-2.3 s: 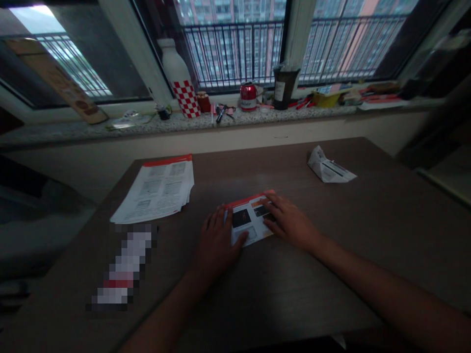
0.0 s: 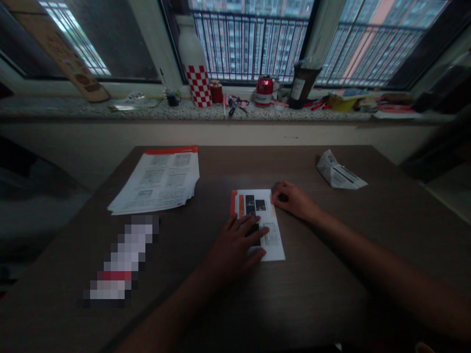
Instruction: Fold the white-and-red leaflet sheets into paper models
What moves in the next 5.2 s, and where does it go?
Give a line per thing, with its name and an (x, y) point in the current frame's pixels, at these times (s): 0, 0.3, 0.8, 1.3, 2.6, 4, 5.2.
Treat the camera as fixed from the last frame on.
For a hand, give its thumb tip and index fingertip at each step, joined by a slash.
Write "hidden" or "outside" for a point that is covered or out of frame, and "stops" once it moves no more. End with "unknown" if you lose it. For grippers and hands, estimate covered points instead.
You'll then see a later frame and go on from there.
left hand: (261, 253)/(270, 230) (261, 252)/(270, 230) (261, 254)/(271, 231) (261, 254)/(270, 231) (263, 267)/(270, 233) (242, 238)/(253, 231) (243, 215)/(242, 197)
right hand: (274, 201)/(274, 201) (278, 215)/(278, 216) (281, 238)/(282, 237) (287, 261)/(287, 260) (288, 261)/(283, 257) (288, 245)/(280, 226) (278, 217)/(286, 225)

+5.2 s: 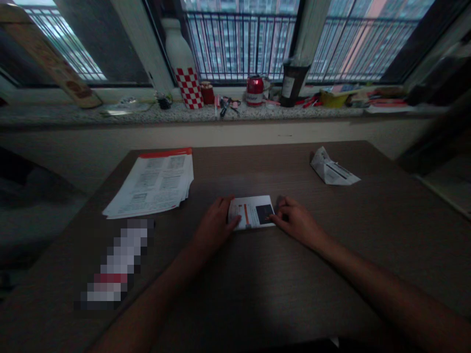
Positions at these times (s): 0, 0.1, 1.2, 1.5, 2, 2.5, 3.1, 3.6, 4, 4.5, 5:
left hand: (237, 215)/(236, 197) (237, 215)/(236, 193) (241, 208)/(245, 210) (241, 212)/(243, 206) (240, 210)/(242, 205) (238, 209)/(239, 205) stops
right hand: (272, 216)/(279, 224) (272, 216)/(279, 223) (269, 206)/(269, 202) (270, 207)/(269, 201) (269, 204)/(271, 202) stops

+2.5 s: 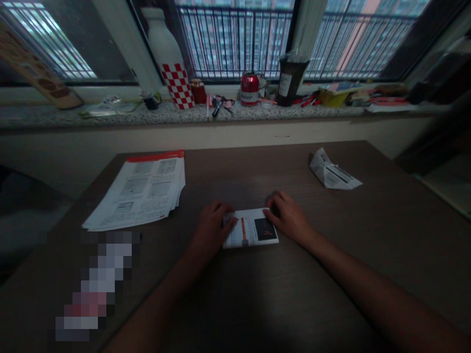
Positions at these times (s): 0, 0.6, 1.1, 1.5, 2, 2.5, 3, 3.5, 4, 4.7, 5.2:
left hand: (233, 218)/(234, 213) (233, 217)/(233, 213) (233, 217)/(233, 213) (233, 216)/(233, 213) (233, 217)/(233, 213) (233, 217)/(233, 213) (233, 218)/(233, 213) (233, 217)/(233, 212) (235, 218)/(240, 213) (247, 231)/(248, 218) (248, 232)/(250, 215)
right hand: (266, 210)/(267, 209) (266, 210)/(268, 209) (266, 210)/(269, 209) (266, 210)/(269, 209) (266, 210)/(269, 209) (266, 210)/(269, 209) (257, 238)/(251, 215) (258, 239)/(251, 219) (258, 240)/(251, 218) (256, 234)/(250, 218) (254, 234)/(250, 215)

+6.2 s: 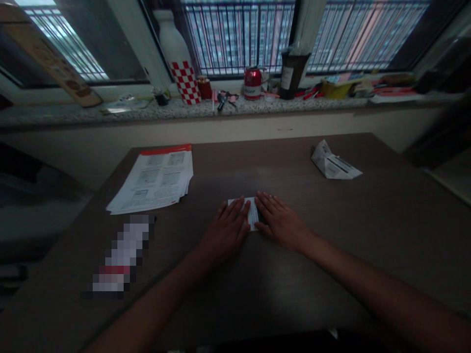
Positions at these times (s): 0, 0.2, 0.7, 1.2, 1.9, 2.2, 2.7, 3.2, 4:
left hand: (248, 225)/(251, 204) (244, 226)/(247, 205) (247, 223)/(243, 206) (250, 232)/(256, 218) (254, 234)/(261, 216) (255, 234)/(261, 215) stops
right hand: (255, 224)/(253, 200) (255, 224)/(253, 200) (261, 218)/(254, 201) (265, 223)/(254, 207) (265, 203)/(264, 205) (264, 195)/(264, 197) (263, 192)/(263, 193) (262, 190)/(263, 192) (263, 198)/(262, 196)

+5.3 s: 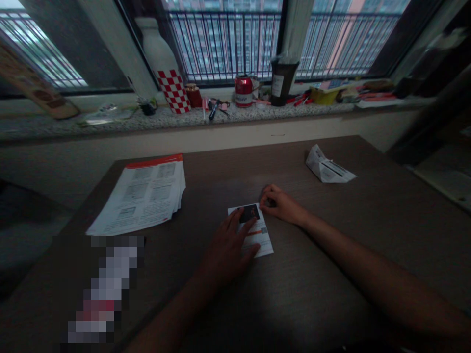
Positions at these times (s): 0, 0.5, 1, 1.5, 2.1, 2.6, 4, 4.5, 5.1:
folded white-and-red leaflet sheet: (250, 229) (250, 229) (250, 230) (250, 229) (250, 232) (251, 232) (246, 211) (251, 213) (250, 216)
left hand: (255, 245)/(256, 219) (255, 245)/(253, 218) (256, 245)/(253, 217) (256, 244)/(253, 217) (253, 242)/(252, 219) (254, 244)/(252, 215) (239, 232)/(238, 217) (246, 244)/(252, 228) (252, 242)/(257, 233)
right hand: (261, 208)/(260, 207) (262, 211)/(262, 209) (268, 233)/(269, 232) (274, 251)/(272, 243) (274, 250)/(262, 236) (257, 231)/(246, 209) (265, 239)/(254, 224) (272, 230)/(262, 219) (274, 230)/(264, 217)

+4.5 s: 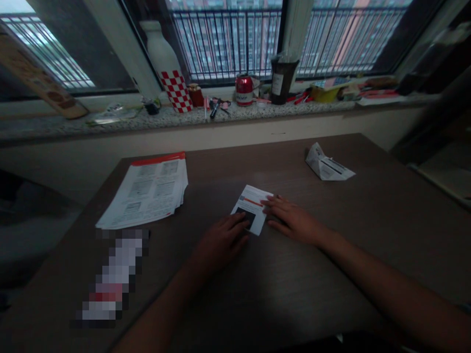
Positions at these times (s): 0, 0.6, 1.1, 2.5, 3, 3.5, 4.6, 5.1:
folded white-and-red leaflet sheet: (250, 209) (249, 211) (249, 211) (240, 210) (246, 213) (245, 213) stops
left hand: (245, 238)/(251, 224) (251, 236)/(256, 228) (245, 231)/(254, 223) (243, 233)/(246, 220) (248, 245)/(254, 233) (251, 249)/(255, 241) (251, 248)/(260, 232) (251, 249)/(259, 235)
right hand: (270, 225)/(261, 215) (272, 225)/(263, 213) (273, 226)/(271, 217) (276, 230)/(266, 223) (275, 216)/(271, 215) (261, 207)/(258, 204) (256, 206)/(256, 203) (256, 206)/(256, 203)

